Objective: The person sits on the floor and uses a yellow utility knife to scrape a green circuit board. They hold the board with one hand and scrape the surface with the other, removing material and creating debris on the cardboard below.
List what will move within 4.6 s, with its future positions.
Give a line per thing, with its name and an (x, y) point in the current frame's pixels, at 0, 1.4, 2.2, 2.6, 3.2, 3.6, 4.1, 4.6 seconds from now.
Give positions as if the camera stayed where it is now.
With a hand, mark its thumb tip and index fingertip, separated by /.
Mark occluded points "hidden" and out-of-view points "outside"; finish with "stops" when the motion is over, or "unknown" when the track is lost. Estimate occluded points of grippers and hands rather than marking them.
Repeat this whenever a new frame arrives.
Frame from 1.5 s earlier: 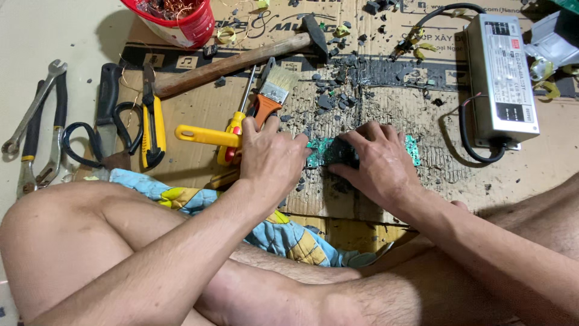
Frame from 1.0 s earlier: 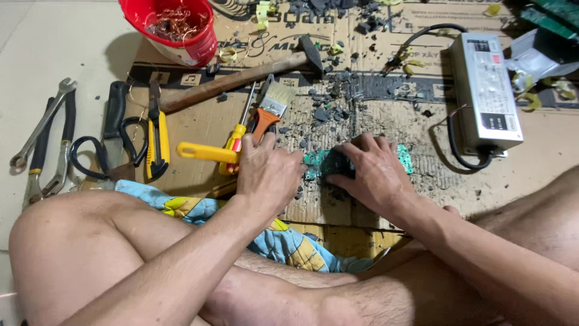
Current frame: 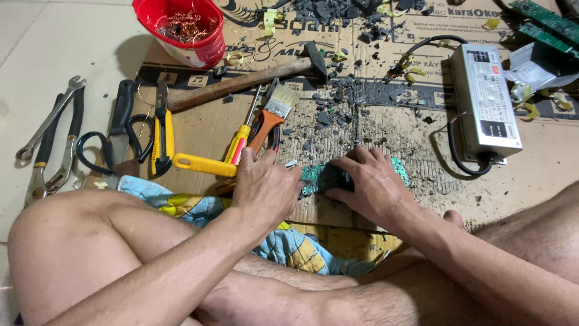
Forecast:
yellow-handled scraping knife: (224, 169) (220, 180) (222, 178) (225, 178) (222, 173) (226, 178) (228, 177) (229, 171)

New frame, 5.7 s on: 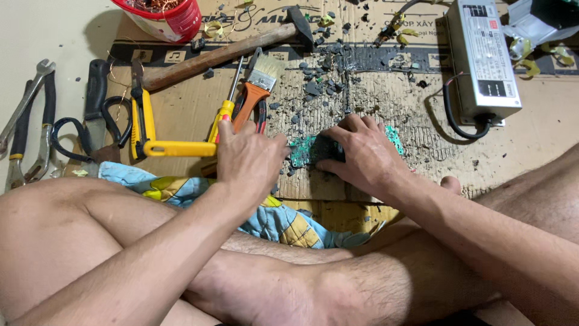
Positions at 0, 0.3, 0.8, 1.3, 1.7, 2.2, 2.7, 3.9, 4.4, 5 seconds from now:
yellow-handled scraping knife: (204, 149) (200, 151) (203, 156) (200, 151) (201, 154) (199, 156) (197, 156) (200, 174) (215, 183) (215, 183)
green circuit board: (333, 149) (333, 150) (333, 149) (334, 149) (334, 149) (335, 149) (335, 148) (363, 164) (361, 157) (357, 175)
amber-handled flat screwdriver: (211, 168) (211, 168) (211, 168) (211, 168) (211, 168) (211, 168) (211, 168) (211, 168) (211, 168) (291, 149)
left hand: (284, 151)/(275, 154) (283, 151)/(275, 155) (285, 156)/(280, 162) (282, 157)/(272, 159) (286, 159)/(273, 161) (282, 152)/(274, 156) (279, 149)/(272, 156) (280, 156)/(276, 158) (251, 157)/(252, 150) (294, 156)/(295, 158)
right hand: (320, 167)/(326, 135) (320, 168)/(326, 136) (321, 166)/(325, 135) (320, 166)/(325, 136) (322, 166)/(326, 136) (322, 167)/(325, 136) (321, 166)/(325, 135) (334, 134)/(357, 153) (332, 128)/(348, 139) (330, 140)/(326, 134)

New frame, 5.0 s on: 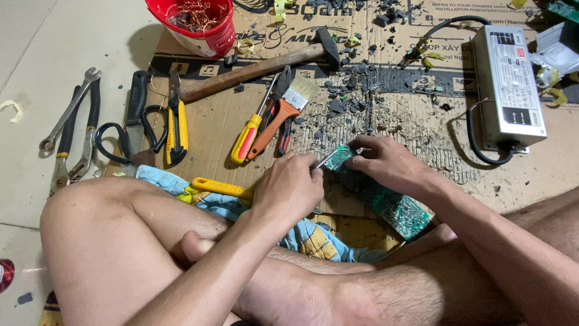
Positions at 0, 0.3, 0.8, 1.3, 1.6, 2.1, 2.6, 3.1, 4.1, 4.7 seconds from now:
yellow-handled scraping knife: (242, 192) (242, 192) (242, 192) (242, 192) (242, 192) (242, 192) (242, 192) (228, 200) (252, 181) (265, 177)
green circuit board: (375, 193) (375, 191) (372, 196) (373, 197) (375, 199) (369, 183) (370, 164) (373, 170) stops
amber-handled flat screwdriver: (316, 167) (317, 167) (324, 162) (320, 167) (317, 170) (312, 175) (286, 153) (269, 176) stops
left hand: (316, 171)/(317, 173) (312, 174)/(317, 167) (308, 182)/(318, 169) (313, 167)/(321, 167) (324, 176)/(327, 177) (313, 179)/(317, 171) (281, 170)/(284, 159) (296, 197)/(297, 194) (314, 173)/(316, 178) (322, 176)/(324, 181)
right hand: (351, 157)/(347, 151) (349, 164)/(346, 157) (345, 159)/(340, 158) (348, 158)/(342, 153) (339, 163)/(333, 156) (350, 197)/(374, 159) (369, 187)/(365, 142) (366, 186)/(362, 154) (364, 186)/(361, 155) (364, 185)/(363, 159)

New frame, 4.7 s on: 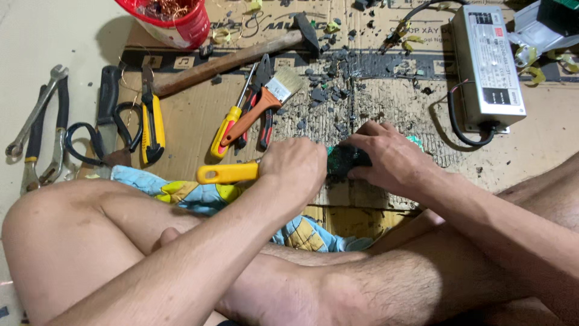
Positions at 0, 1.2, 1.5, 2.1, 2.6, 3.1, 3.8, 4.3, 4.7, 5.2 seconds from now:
yellow-handled scraping knife: (249, 171) (241, 190) (238, 181) (248, 165) (242, 161) (248, 157) (243, 170) (239, 164) (239, 161) (232, 171)
left hand: (308, 168)/(309, 172) (302, 177)/(305, 179) (296, 182)/(298, 181) (304, 160)/(307, 167) (299, 156)/(302, 158) (306, 153)/(309, 152) (309, 149)/(309, 158) (310, 151)/(311, 162) (307, 143)/(311, 144) (309, 147)/(306, 153)

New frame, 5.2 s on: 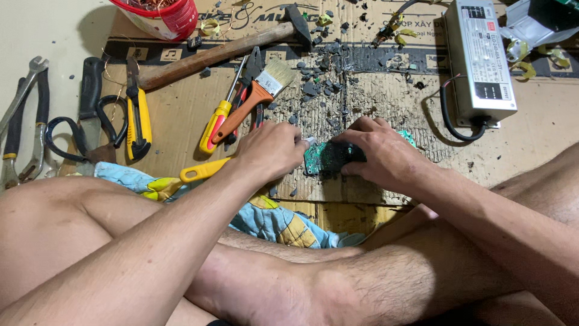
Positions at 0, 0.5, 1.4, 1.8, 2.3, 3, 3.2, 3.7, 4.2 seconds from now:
yellow-handled scraping knife: (222, 167) (226, 164) (230, 166) (249, 117) (241, 159) (249, 173) (247, 172) (218, 195) (231, 179)
left hand: (301, 141)/(298, 148) (309, 148)/(300, 157) (302, 146)/(301, 150) (310, 139)/(299, 148) (295, 157)/(299, 163) (313, 160)/(310, 161) (311, 162)/(311, 165) (298, 158)/(292, 163) (291, 161)/(292, 160)

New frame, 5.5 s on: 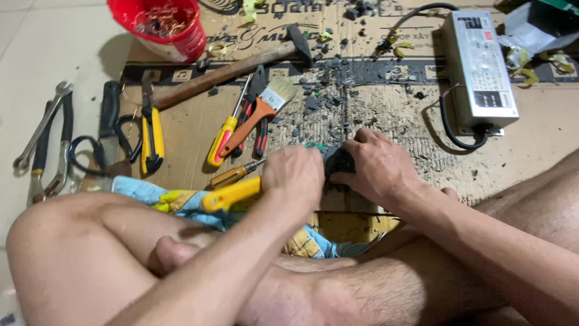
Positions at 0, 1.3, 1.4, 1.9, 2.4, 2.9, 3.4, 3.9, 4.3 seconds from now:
yellow-handled scraping knife: (252, 187) (175, 233) stops
green circuit board: (347, 160) (358, 174) stops
amber-handled flat screwdriver: (249, 168) (274, 156) (285, 170) (245, 182) stops
yellow and red screwdriver: (231, 121) (231, 121) (231, 121) (229, 122) (227, 132) (234, 134) (274, 177) (289, 185) (296, 181)
orange-handled paintbrush: (261, 110) (261, 110) (261, 110) (261, 110) (255, 110) (248, 115) stops
left hand: (305, 168)/(305, 175) (275, 170)/(276, 155) (288, 174)/(291, 166) (252, 165)/(252, 161) (232, 163)/(223, 161) (217, 137)/(228, 154) (273, 182)/(271, 185) (279, 195)/(292, 178) (278, 198)/(291, 183)
right hand: (334, 181)/(346, 151) (342, 150)/(344, 145) (338, 149)/(339, 146) (335, 144)/(341, 138) (337, 146)/(338, 138) (338, 150)/(334, 149) (328, 129)/(327, 141) (334, 145)/(335, 151) (341, 141)/(340, 138)

